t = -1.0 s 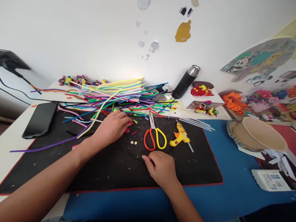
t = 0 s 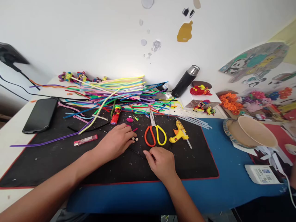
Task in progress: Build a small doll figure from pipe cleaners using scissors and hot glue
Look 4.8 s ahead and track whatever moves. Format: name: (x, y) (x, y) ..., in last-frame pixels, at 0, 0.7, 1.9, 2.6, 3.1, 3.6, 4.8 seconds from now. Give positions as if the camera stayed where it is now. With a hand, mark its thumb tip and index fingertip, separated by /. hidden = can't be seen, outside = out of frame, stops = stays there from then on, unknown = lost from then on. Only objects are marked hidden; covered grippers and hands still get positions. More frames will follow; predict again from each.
yellow hot glue gun: (181, 133) (181, 133) (181, 133) (181, 133) (183, 133) (184, 140) (145, 125)
small beige disc: (133, 139) (133, 139) (130, 129) hidden hidden hidden (117, 114)
left hand: (134, 139)/(136, 138) (133, 138)/(133, 139) (132, 130)/(133, 130) (183, 138)/(176, 138) (188, 142)/(180, 142) (192, 171)/(186, 171) (118, 115)/(119, 116)
right hand: (146, 150)/(151, 160) (146, 150)/(151, 160) (151, 147)/(156, 160) (185, 140)/(177, 141) (186, 135)/(180, 144) (184, 143)/(176, 150) (136, 125)/(133, 135)

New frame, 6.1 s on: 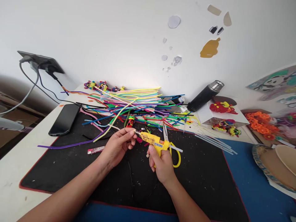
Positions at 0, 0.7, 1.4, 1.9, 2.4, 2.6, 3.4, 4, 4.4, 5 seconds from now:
yellow hot glue gun: (158, 144) (158, 143) (158, 143) (157, 143) (158, 140) (174, 144) (192, 157) (190, 159) stops
small beige disc: (135, 130) (134, 130) (135, 130) (134, 130) (131, 128) (135, 132) (150, 152) (153, 154) (154, 158) (155, 160)
left hand: (137, 131)/(135, 132) (137, 131)/(136, 132) (137, 132)/(135, 132) (136, 131)/(135, 131) (134, 130)/(132, 129) (138, 135)/(136, 133) (152, 157)/(150, 153) (154, 157)/(153, 155) (156, 161)/(154, 162) (157, 162)/(153, 166)
right hand: (149, 145)/(147, 156) (150, 144)/(148, 157) (150, 143)/(149, 157) (149, 144)/(148, 157) (153, 141)/(148, 150) (166, 144)/(158, 150) (190, 157)/(188, 172) (167, 166)/(165, 170) (158, 161)/(157, 156) (157, 161)/(154, 159)

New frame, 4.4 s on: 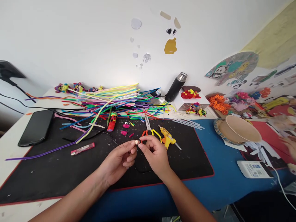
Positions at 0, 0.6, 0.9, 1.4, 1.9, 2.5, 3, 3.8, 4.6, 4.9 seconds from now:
small beige disc: (137, 142) (138, 143) (137, 142) (138, 141) (143, 136) (140, 139) (139, 140) (132, 128) (135, 129) (135, 129)
magenta pipe cleaner doll head: (126, 126) (126, 126) (126, 126) (126, 126) (126, 126) (126, 126) (128, 126) (129, 126) (132, 128) (133, 128)
left hand: (137, 143)/(137, 146) (138, 143)/(137, 149) (138, 143)/(136, 149) (137, 141)/(135, 150) (125, 134)/(125, 140) (122, 123)/(122, 122) (127, 125)/(127, 126) (128, 127)/(128, 127) (132, 128)/(131, 129) (133, 128)/(132, 129)
right hand: (140, 143)/(139, 141) (139, 144)/(137, 143) (138, 144)/(137, 143) (138, 142)/(137, 142) (144, 135)/(143, 137) (142, 140)/(140, 140) (140, 140)/(138, 141) (133, 127)/(132, 129) (136, 128)/(135, 131) (136, 128)/(135, 132)

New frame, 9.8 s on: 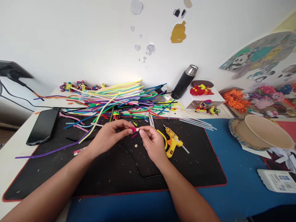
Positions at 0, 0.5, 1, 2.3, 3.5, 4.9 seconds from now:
right hand: (140, 130)/(138, 130) (139, 131)/(139, 133) (138, 131)/(139, 134) (137, 131)/(138, 136) (136, 133)/(137, 138) (140, 130)/(139, 135)

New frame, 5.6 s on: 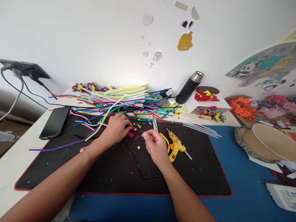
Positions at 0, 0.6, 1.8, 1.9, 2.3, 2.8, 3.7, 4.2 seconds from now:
yellow hot glue gun: (177, 144) (177, 144) (177, 144) (177, 144) (177, 144) (176, 145) (166, 134) (150, 126)
small beige disc: (139, 147) (139, 147) hidden hidden hidden hidden (138, 137) (125, 119)
left hand: (132, 126)/(131, 129) (130, 131)/(133, 132) (139, 146)/(140, 150) (139, 146)/(139, 149) (163, 162)/(161, 162) (182, 165)/(175, 165) (139, 134)/(140, 137) (125, 118)/(127, 116)
right hand: (144, 132)/(143, 137) (140, 135)/(140, 139) (168, 151)/(168, 154) (173, 152)/(173, 156) (176, 154)/(175, 158) (177, 150)/(176, 157) (160, 140)/(155, 142) (146, 128)/(139, 133)

